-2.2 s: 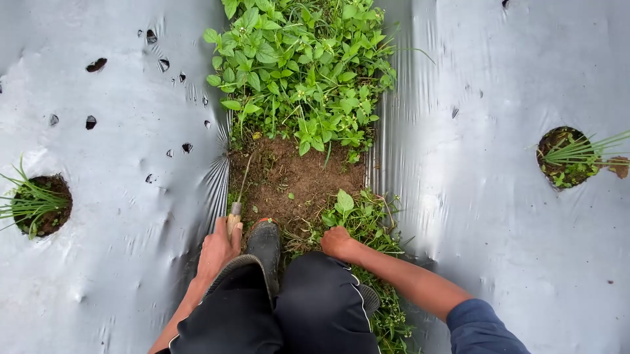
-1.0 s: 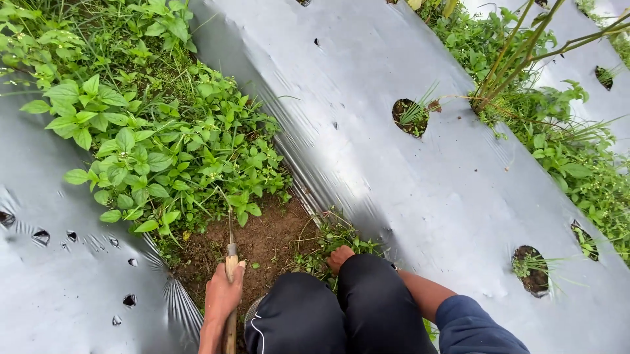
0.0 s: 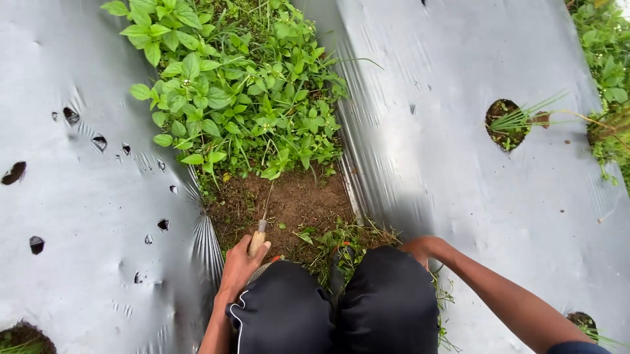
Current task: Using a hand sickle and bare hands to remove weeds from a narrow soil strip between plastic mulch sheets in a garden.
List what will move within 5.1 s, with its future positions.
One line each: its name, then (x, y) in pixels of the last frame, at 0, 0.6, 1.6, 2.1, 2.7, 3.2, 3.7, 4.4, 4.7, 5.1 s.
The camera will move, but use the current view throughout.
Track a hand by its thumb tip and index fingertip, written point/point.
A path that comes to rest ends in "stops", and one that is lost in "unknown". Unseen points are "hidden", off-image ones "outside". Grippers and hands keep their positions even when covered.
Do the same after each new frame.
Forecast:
hand sickle with wooden handle: (262, 225) (233, 222) (256, 219) (258, 213) (267, 212) (268, 212) (266, 218) (245, 198) (239, 201) (244, 190)
left hand: (267, 244)/(255, 255) (249, 238)/(239, 240) (265, 231)/(257, 240) (265, 226)/(256, 234) (272, 225)/(263, 232) (274, 226)/(264, 233) (274, 234)/(261, 238) (252, 207)/(246, 219) (249, 210)/(243, 223) (253, 200)/(249, 211)
right hand: (394, 256)/(389, 251) (307, 164)/(283, 152) (300, 175)/(300, 171) (300, 178)/(298, 171) (304, 185)/(303, 177) (304, 189)/(304, 181) (305, 194)/(307, 188) (336, 214)/(337, 219) (352, 200)/(351, 198) (335, 200)/(333, 195)

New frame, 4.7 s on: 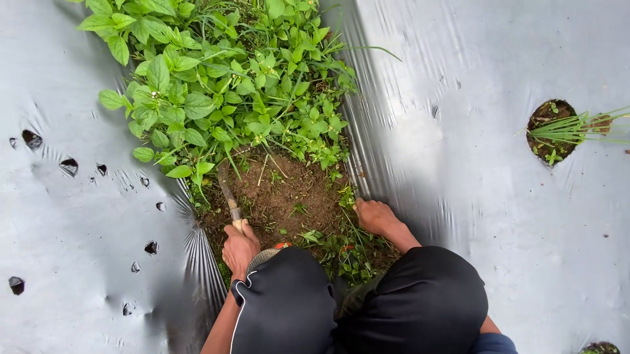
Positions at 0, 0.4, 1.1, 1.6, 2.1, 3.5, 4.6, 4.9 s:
hand sickle with wooden handle: (235, 211) (240, 200) (260, 201) (260, 201) (243, 189) (272, 208) (280, 194) (283, 194)
left hand: (245, 222)/(240, 234) (249, 211)/(245, 222) (268, 212)/(259, 221) (269, 214)/(260, 222) (252, 200)/(248, 208) (276, 220)/(264, 228) (283, 210)/(278, 214) (286, 211)/(277, 215)
right hand: (358, 208)/(358, 203) (339, 209)/(338, 201) (334, 214)/(331, 207) stops

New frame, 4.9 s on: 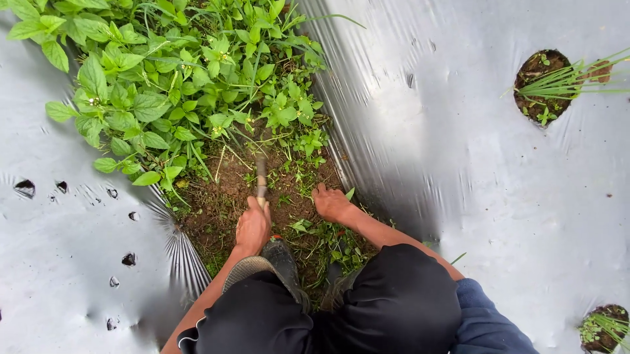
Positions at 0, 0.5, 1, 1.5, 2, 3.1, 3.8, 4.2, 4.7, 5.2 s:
hand sickle with wooden handle: (262, 189) (239, 187) (251, 200) (240, 198) (232, 195) (258, 188) (262, 187) (246, 199) (252, 201) (233, 186)
left hand: (267, 206)/(259, 212) (249, 202)/(243, 209) (258, 215)/(249, 221) (250, 212)/(241, 218) (243, 207)/(236, 215) (261, 205)/(256, 211) (263, 205)/(255, 209) (251, 215)/(242, 218) (256, 219)/(250, 223) (240, 201)/(237, 205)
right hand: (320, 201)/(317, 195) (319, 201)/(318, 196) (318, 201)/(318, 197) (319, 201)/(316, 195) (319, 203)/(315, 195) (320, 201)/(315, 194) (319, 191)/(320, 182) (321, 203)/(320, 192) (321, 196)/(319, 188) (325, 196)/(323, 187)

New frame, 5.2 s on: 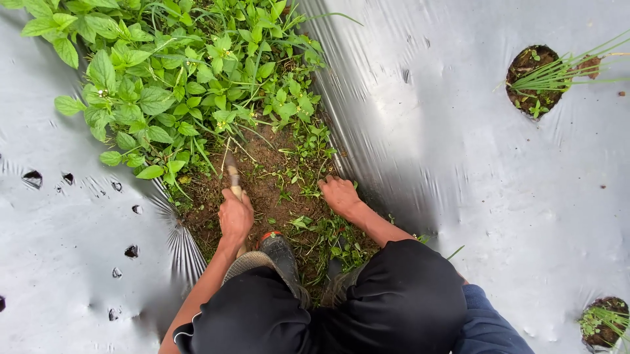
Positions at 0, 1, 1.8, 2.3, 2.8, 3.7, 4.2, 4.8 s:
hand sickle with wooden handle: (235, 180) (224, 203) (231, 212) (220, 207) (209, 226) (229, 177) (264, 190) (251, 185)
left hand: (243, 195)/(239, 199) (235, 218)/(227, 224) (241, 229)/(232, 231) (232, 225)/(222, 230) (223, 242)/(215, 247) (241, 189)/(243, 195) (270, 206)/(259, 212) (261, 202)/(253, 206)
right hand: (326, 193)/(323, 184) (335, 203)/(338, 199) (284, 187)/(284, 184) (329, 206)/(335, 197) (329, 207)/(334, 197) (327, 211)/(332, 199) (317, 171)/(325, 153) (314, 146)/(323, 154)

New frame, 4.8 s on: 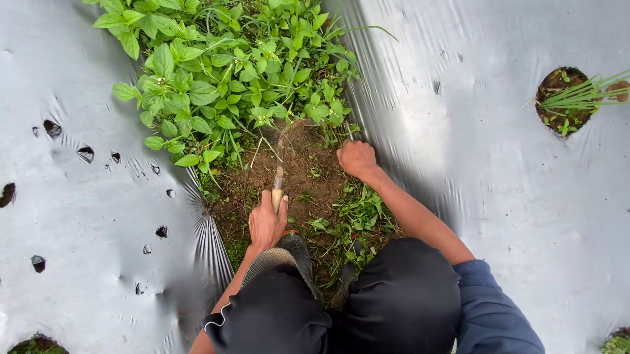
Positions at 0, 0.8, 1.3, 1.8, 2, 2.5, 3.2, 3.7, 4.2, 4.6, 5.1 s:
hand sickle with wooden handle: (279, 183) (241, 192) (247, 207) (265, 213) (234, 202) (261, 181) (198, 191) (134, 228) (194, 200) (198, 223) (194, 223)
left hand: (287, 200)/(278, 204) (253, 209)/(248, 214) (250, 227)/(246, 228) (266, 234)/(258, 236) (242, 221)/(235, 223) (265, 207)/(256, 203) (214, 202)/(210, 211) (166, 230)/(167, 242) (210, 211)/(206, 216) (211, 239)/(202, 246) (208, 237)/(201, 249)
right hand: (339, 153)/(347, 162) (342, 191)/(347, 178) (363, 207)/(370, 209) (361, 205)/(372, 205) (327, 176)/(347, 167) (323, 154)/(320, 163) (307, 200)/(308, 186) (165, 166)/(145, 131) (222, 140)/(229, 134) (229, 147)/(221, 141) (234, 155)/(231, 151)

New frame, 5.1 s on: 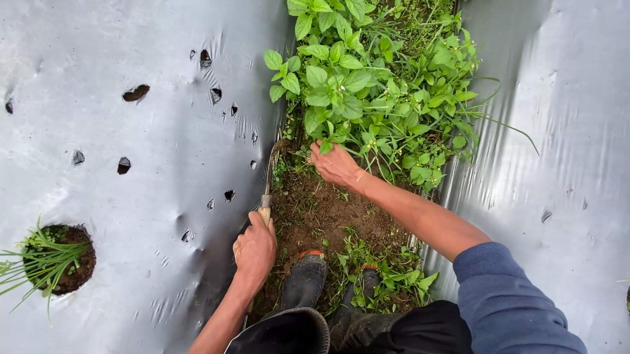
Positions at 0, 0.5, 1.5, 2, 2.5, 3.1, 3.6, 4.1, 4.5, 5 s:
hand sickle with wooden handle: (266, 202) (243, 251) (253, 208) (166, 157) (140, 69) (187, 82) stops
left hand: (271, 220)/(259, 228) (248, 275)/(233, 286) (257, 237)/(242, 240) (190, 187)/(178, 201) (174, 106)/(165, 113) (199, 115)/(194, 114) stops
right hand: (320, 158)/(318, 152) (322, 167)/(319, 157) (352, 205)/(353, 203) (395, 251)/(404, 259) (362, 222)/(359, 216) (292, 181)/(299, 187) (288, 155)/(283, 143) (310, 142)/(308, 145) (291, 149)/(292, 143) (290, 138)/(295, 136)

